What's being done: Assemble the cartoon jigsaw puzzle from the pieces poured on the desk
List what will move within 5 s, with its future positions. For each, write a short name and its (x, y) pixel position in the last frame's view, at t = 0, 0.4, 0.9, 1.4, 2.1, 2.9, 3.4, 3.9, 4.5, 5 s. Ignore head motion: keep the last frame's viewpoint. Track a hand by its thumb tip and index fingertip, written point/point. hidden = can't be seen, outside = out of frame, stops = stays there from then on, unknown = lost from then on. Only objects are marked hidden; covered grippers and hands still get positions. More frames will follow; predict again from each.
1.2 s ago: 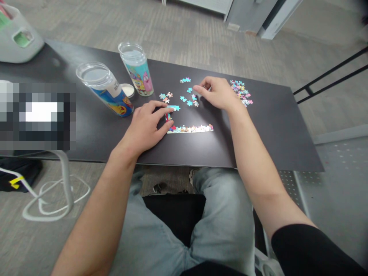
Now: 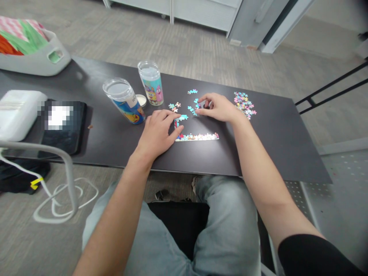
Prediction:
turquoise puzzle piece: (190, 92) (190, 92) (190, 92) (190, 92) (190, 92) (190, 93) (187, 94) (195, 107) (198, 104) hidden
left hand: (180, 127)/(181, 118) (182, 128)/(180, 115) (186, 133)/(184, 115) (187, 133)/(185, 118) (188, 134)/(183, 115) (193, 140)/(185, 115) stops
right hand: (195, 114)/(197, 106) (195, 108)/(193, 100) (202, 102)/(198, 99) (199, 105)/(199, 103) (200, 104)/(198, 102) (191, 101)/(189, 93) (188, 102)/(186, 98) (183, 110)/(182, 105) (187, 109)/(186, 106) (188, 119)/(190, 116)

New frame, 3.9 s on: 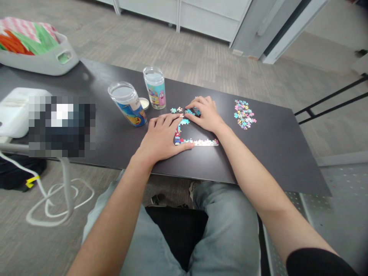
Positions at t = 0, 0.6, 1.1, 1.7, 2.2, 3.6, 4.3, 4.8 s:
turquoise edge puzzle piece: (189, 112) (189, 112) (193, 120) (189, 123) stops
light blue puzzle piece: (197, 98) (197, 98) (197, 98) (197, 98) (197, 98) (194, 102) (191, 111) (193, 112)
right hand: (185, 115)/(184, 110) (189, 113)/(188, 111) (189, 124)/(191, 121) (187, 126)/(187, 122) (189, 124)/(188, 120) (196, 110)/(194, 105) (192, 114)/(189, 115) (193, 114)/(191, 111)

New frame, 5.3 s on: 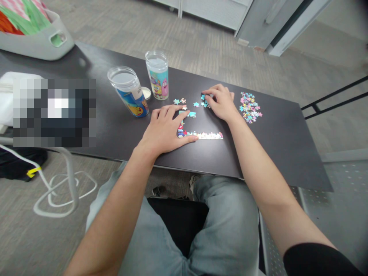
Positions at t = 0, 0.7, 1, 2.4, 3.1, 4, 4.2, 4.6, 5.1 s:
blue and pink puzzle piece: hidden (210, 105) (210, 105) hidden (202, 108) (205, 114) stops
right hand: (205, 97)/(201, 95) (214, 95)/(210, 94) (208, 99)/(208, 98) (201, 107)/(200, 104) (203, 107)/(204, 106) (200, 110)/(200, 107) (198, 109)/(195, 107) (201, 110)/(201, 107) (201, 117)/(207, 113)

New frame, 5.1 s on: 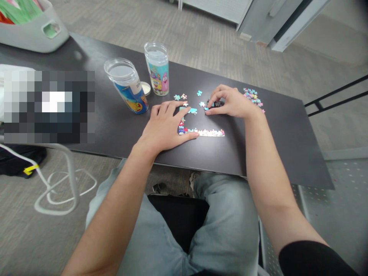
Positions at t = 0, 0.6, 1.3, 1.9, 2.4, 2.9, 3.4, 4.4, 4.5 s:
light blue puzzle piece: (202, 103) (201, 103) (204, 108) (216, 112) stops
turquoise puzzle piece: (200, 93) (200, 93) (200, 93) (200, 93) (200, 93) (200, 93) (200, 93) (201, 107) (201, 107)
blue and pink puzzle piece: (206, 109) (206, 104) (208, 110) (220, 114) stops
right hand: (202, 114)/(208, 110) (203, 108)/(209, 104) (203, 112)/(206, 99) (212, 105)/(215, 98) (207, 108)/(209, 102) (210, 102)/(210, 98) (207, 101)/(204, 99) (203, 107)/(204, 104) (207, 99)/(208, 97)

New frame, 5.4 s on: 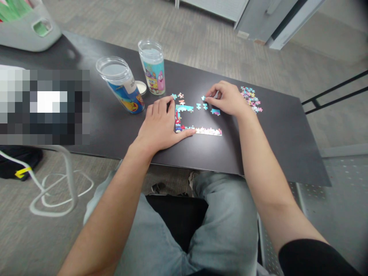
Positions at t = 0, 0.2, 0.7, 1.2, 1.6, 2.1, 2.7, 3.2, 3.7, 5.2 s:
teal patterned puzzle piece: (174, 96) (174, 96) (177, 99) (182, 101) (183, 101) (183, 101) (198, 99) (202, 107) (199, 112) (199, 115)
pink and cream puzzle piece: (182, 102) (182, 102) (182, 102) (186, 104) (187, 104) (190, 105) stops
left hand: (194, 131)/(178, 101) (194, 131)/(180, 101) (193, 129)/(182, 102) (193, 129)/(184, 104) (193, 129)/(184, 105) (191, 129)/(182, 103) (190, 129)/(180, 105) (192, 129)/(183, 103) (192, 130)/(189, 108) (191, 130)/(190, 108)
right hand: (203, 101)/(206, 99) (203, 98)/(207, 98) (205, 97)/(205, 97) (200, 102)/(201, 98) (200, 104)/(199, 98) (189, 105)/(186, 102) (196, 101)/(197, 98) (200, 109)/(203, 105) (193, 116)/(199, 113) (195, 112)/(198, 108)

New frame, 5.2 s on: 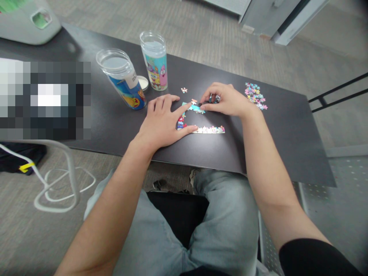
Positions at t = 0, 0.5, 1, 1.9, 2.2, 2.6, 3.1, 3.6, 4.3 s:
turquoise and white puzzle piece: hidden hidden (208, 94) (207, 94) (206, 94) (203, 98) (201, 96) (201, 94) (201, 103)
right hand: (197, 108)/(201, 105) (198, 108)/(202, 102) (211, 91)/(211, 91) (209, 95)/(209, 92) (204, 98)/(207, 94) (201, 103)/(204, 97) (198, 97)/(198, 94) (199, 96)/(197, 93) (204, 100)/(205, 97)

